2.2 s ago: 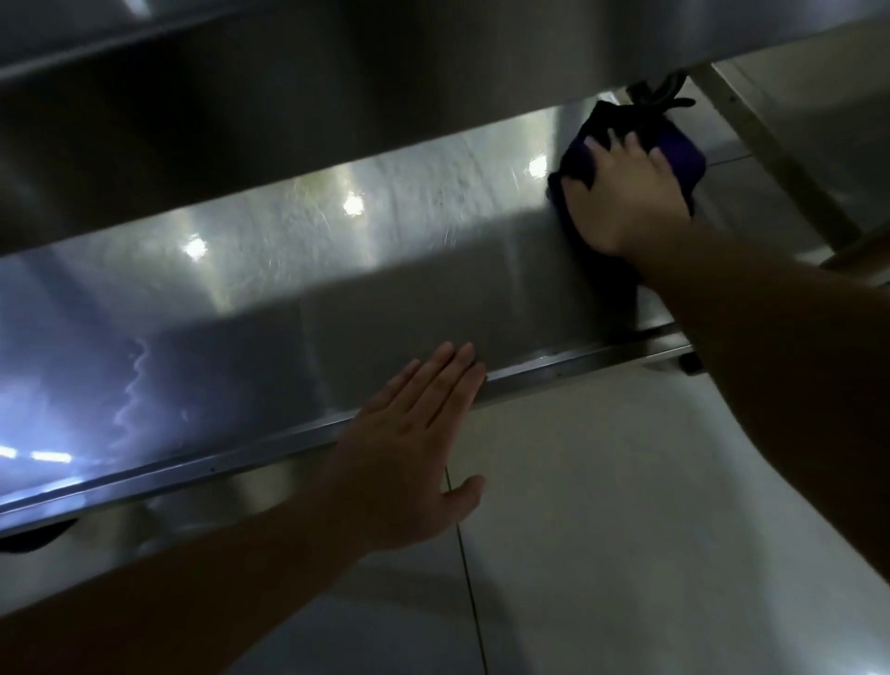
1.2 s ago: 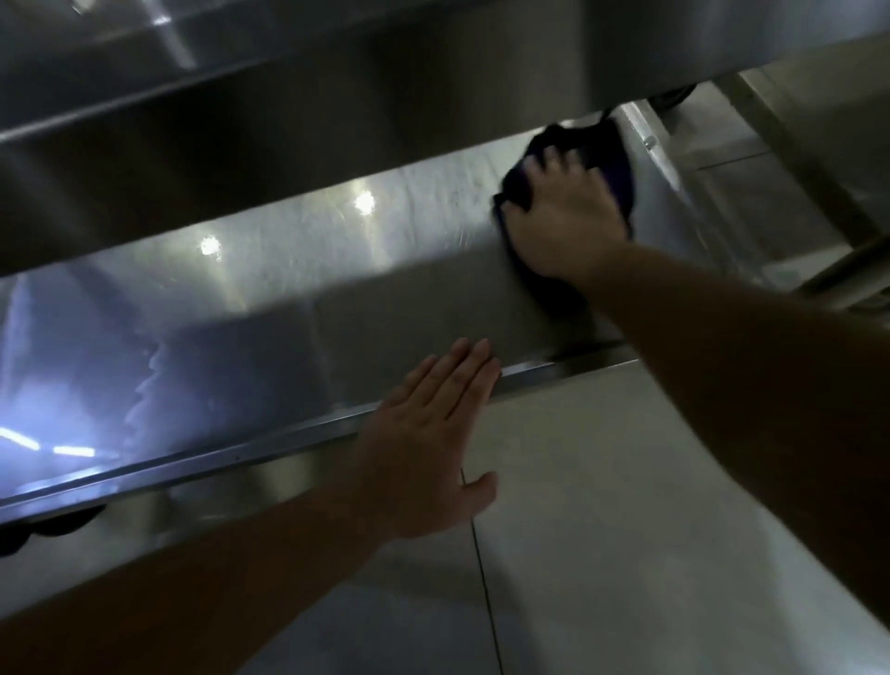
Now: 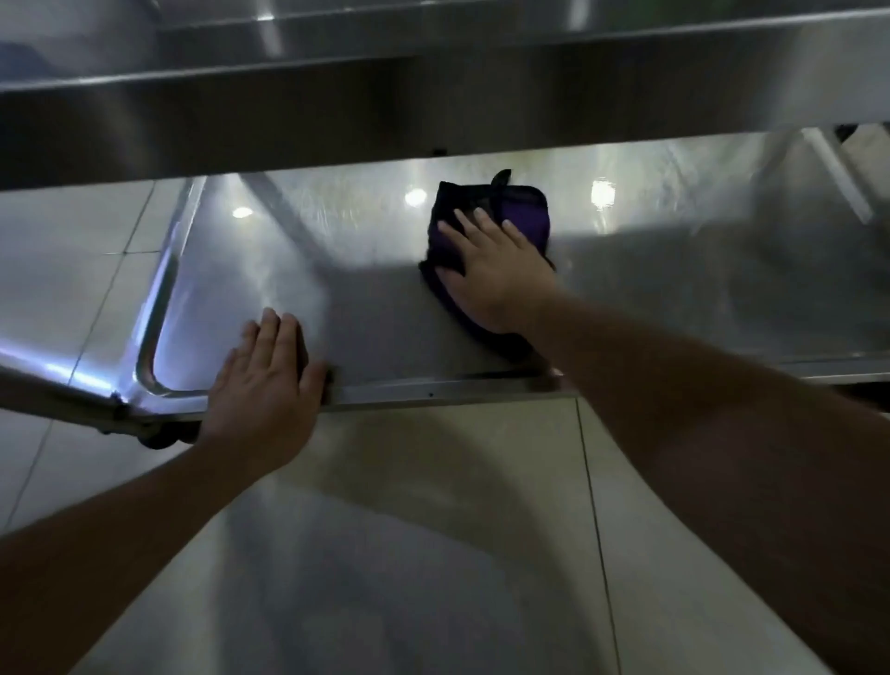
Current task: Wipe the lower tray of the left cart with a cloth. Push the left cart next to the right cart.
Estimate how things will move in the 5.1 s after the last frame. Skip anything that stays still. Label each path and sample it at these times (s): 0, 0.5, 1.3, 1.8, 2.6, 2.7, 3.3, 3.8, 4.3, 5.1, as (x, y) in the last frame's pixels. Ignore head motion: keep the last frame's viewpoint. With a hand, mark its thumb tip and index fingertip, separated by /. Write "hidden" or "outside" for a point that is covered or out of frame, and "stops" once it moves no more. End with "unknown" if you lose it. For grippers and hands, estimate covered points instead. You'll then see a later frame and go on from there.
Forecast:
dark purple cloth: (489, 253) (657, 259) (485, 257) (309, 263) (466, 326) (472, 327) (813, 295) (866, 248) (796, 355) hidden
left hand: (317, 355)/(284, 312) (281, 357)/(244, 314) (280, 356)/(240, 312) (273, 363)/(236, 320) (267, 362)/(249, 361) (267, 359)/(250, 367) (599, 357)/(571, 298) (623, 366)/(592, 312) (629, 366)/(593, 314) unknown
right hand: (441, 267)/(446, 222) (598, 233)/(640, 209) (424, 236)/(472, 212) (260, 280)/(260, 240) (411, 350)/(411, 300) (427, 356)/(418, 308) (740, 282)/(761, 245) (830, 232)/(865, 200) (778, 407)/(740, 357) unknown

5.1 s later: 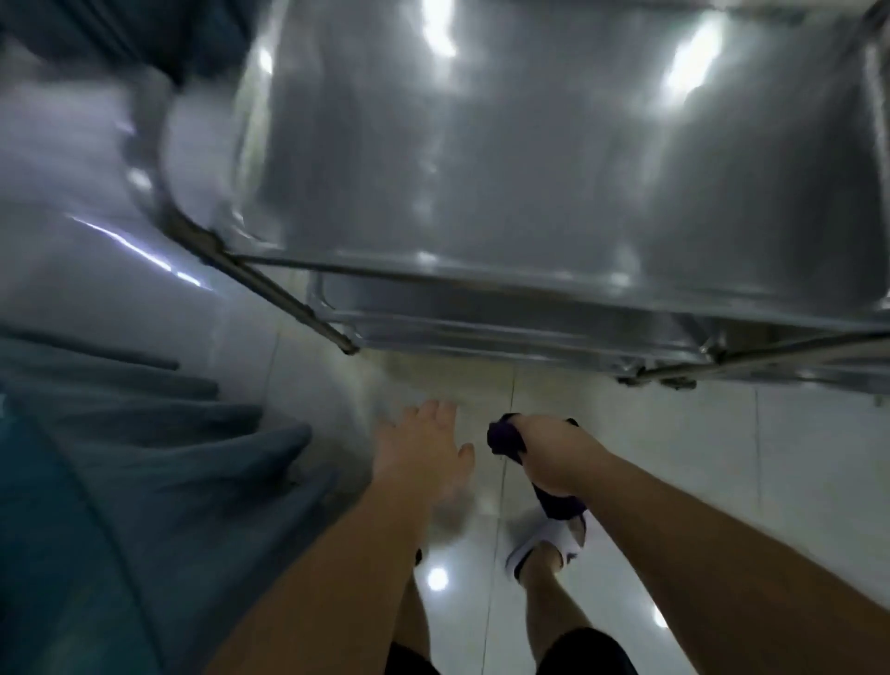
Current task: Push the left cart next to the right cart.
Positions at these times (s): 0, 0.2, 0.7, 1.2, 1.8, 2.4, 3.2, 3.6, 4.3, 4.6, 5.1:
dark purple cloth: (535, 459) (469, 415) (38, 99) outside outside outside outside outside outside outside outside
left hand: (466, 438)/(449, 399) (384, 395)/(365, 350) outside outside outside outside outside outside outside outside outside
right hand: (530, 452)/(510, 437) (448, 403)/(436, 397) outside outside outside outside outside outside outside outside outside

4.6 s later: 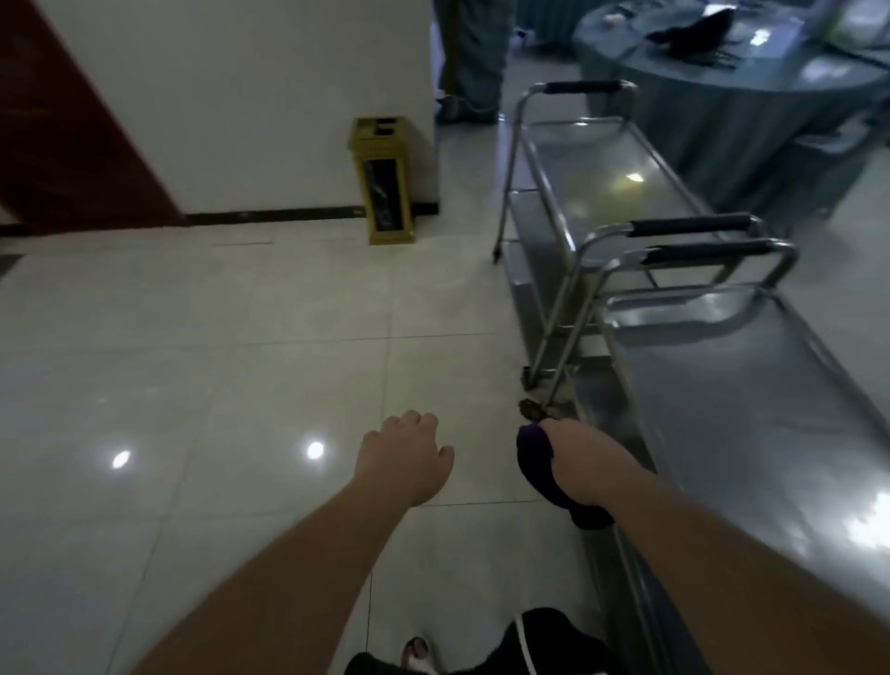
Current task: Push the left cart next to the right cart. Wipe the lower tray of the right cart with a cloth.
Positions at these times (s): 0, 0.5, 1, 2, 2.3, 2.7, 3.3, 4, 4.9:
dark purple cloth: (552, 473) (620, 374) (614, 344) (547, 448) (549, 473) (559, 463) (561, 428) (560, 412) (599, 442)
left hand: (449, 442)/(432, 422) (558, 332)/(551, 323) (583, 280)/(579, 280) (538, 396)/(542, 392) (536, 429)/(544, 426) (547, 443)/(554, 439) (539, 417)/(545, 413) (556, 398)/(557, 396) (558, 395)/(554, 394)
right hand: (547, 449)/(544, 450) (624, 357)/(617, 357) (624, 336)/(622, 333) (553, 447)/(560, 443) (549, 474)/(559, 463) (559, 449)/(562, 458) (568, 422)/(567, 423) (555, 405)/(569, 400) (599, 435)/(611, 428)

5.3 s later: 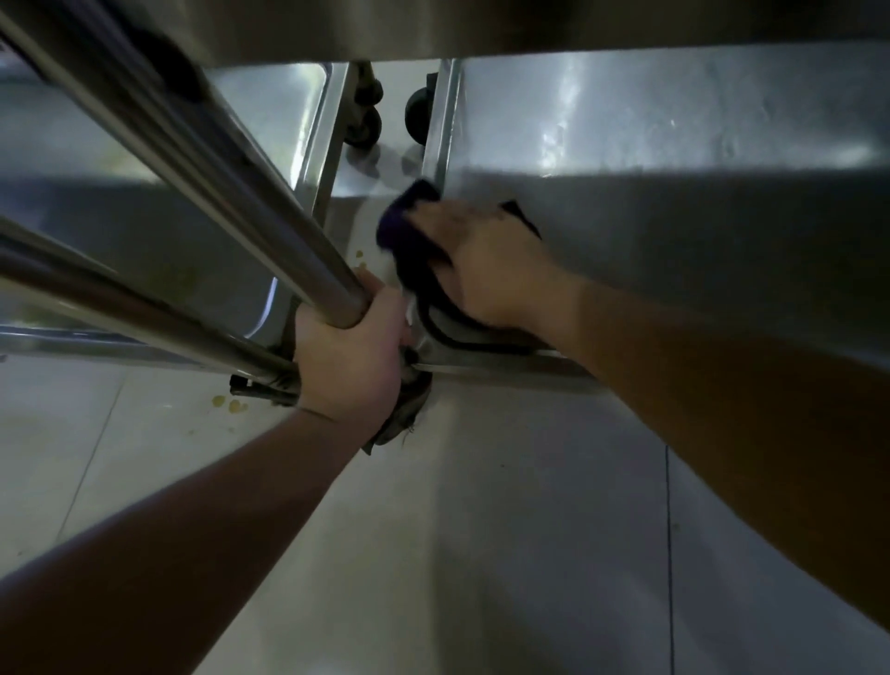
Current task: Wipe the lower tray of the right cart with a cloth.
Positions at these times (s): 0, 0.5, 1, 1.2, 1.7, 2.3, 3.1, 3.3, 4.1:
dark purple cloth: (445, 262) (446, 162) (503, 154) (471, 175) (477, 322) (647, 343) outside outside outside
left hand: (390, 301)/(391, 302) (394, 304)/(388, 322) (397, 305)/(388, 327) (397, 305)/(397, 315) (394, 303)/(391, 319) (439, 472)/(401, 425) (840, 450)/(872, 334) outside outside
right hand: (433, 260)/(407, 213) (416, 158)/(408, 144) (481, 140)/(484, 127) (444, 165)/(453, 148) (449, 366)/(439, 306) (621, 389)/(602, 353) outside outside outside

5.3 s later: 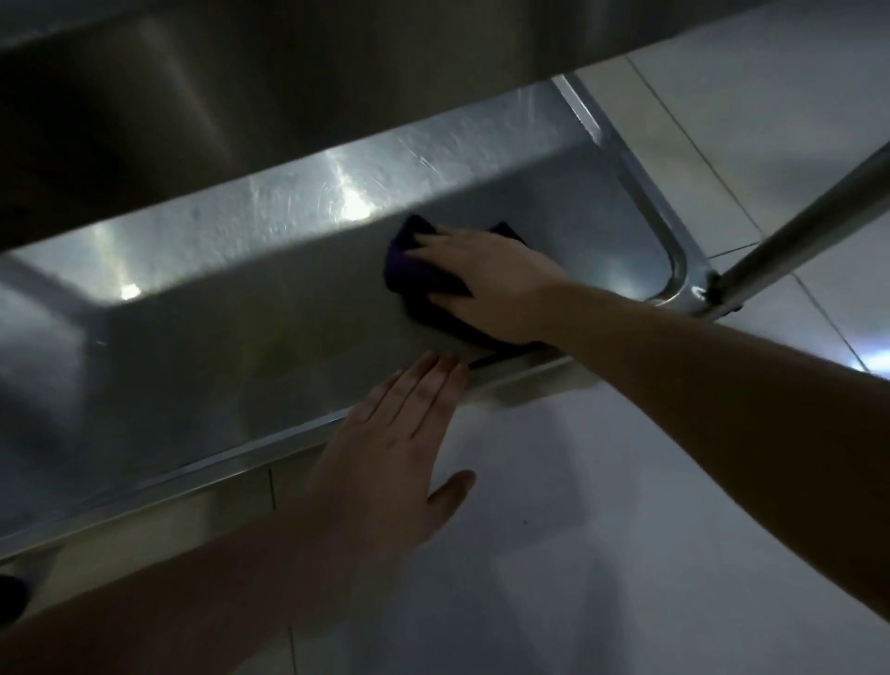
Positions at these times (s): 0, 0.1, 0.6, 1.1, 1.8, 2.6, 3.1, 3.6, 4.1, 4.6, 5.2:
dark purple cloth: (448, 278) (511, 263) (372, 276) (528, 257) (375, 307) (490, 220) (261, 323) (213, 260) (183, 338) (46, 459) outside
left hand: (468, 463)/(449, 363) (468, 464)/(451, 361) (468, 468)/(450, 360) (113, 474)/(97, 419) (9, 458)/outside outside (2, 472)/outside (0, 478)/outside outside outside outside
right hand: (430, 292)/(410, 246) (492, 269)/(481, 220) (345, 289)/(336, 258) (495, 247)/(518, 204) (343, 308)/(369, 263) (457, 219)/(481, 188) (238, 343)/(219, 310) (172, 252)/(186, 242) (156, 340)/(138, 305) (44, 486)/(18, 448) outside

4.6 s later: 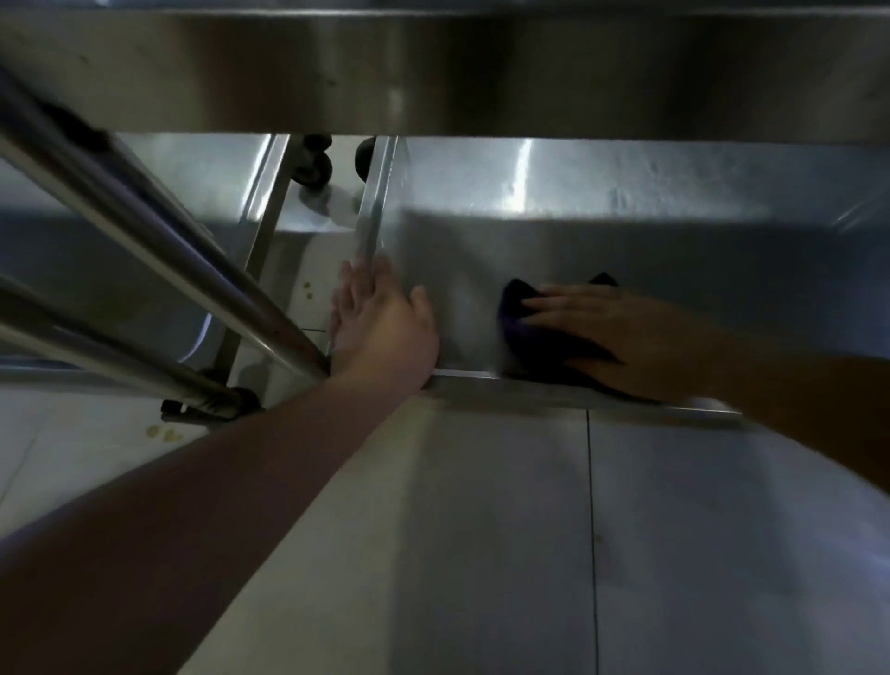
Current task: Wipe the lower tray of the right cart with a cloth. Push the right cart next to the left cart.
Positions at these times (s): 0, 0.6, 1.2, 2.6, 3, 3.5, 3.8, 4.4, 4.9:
dark purple cloth: (559, 331) (446, 283) (527, 337) outside hidden hidden hidden hidden hidden
left hand: (413, 287)/(376, 246) (400, 278)/(359, 255) (426, 306)/(380, 270) (802, 641)/(709, 490) unknown
right hand: (557, 353)/(522, 313) (443, 299)/(416, 254) (503, 359)/(487, 308) outside unknown

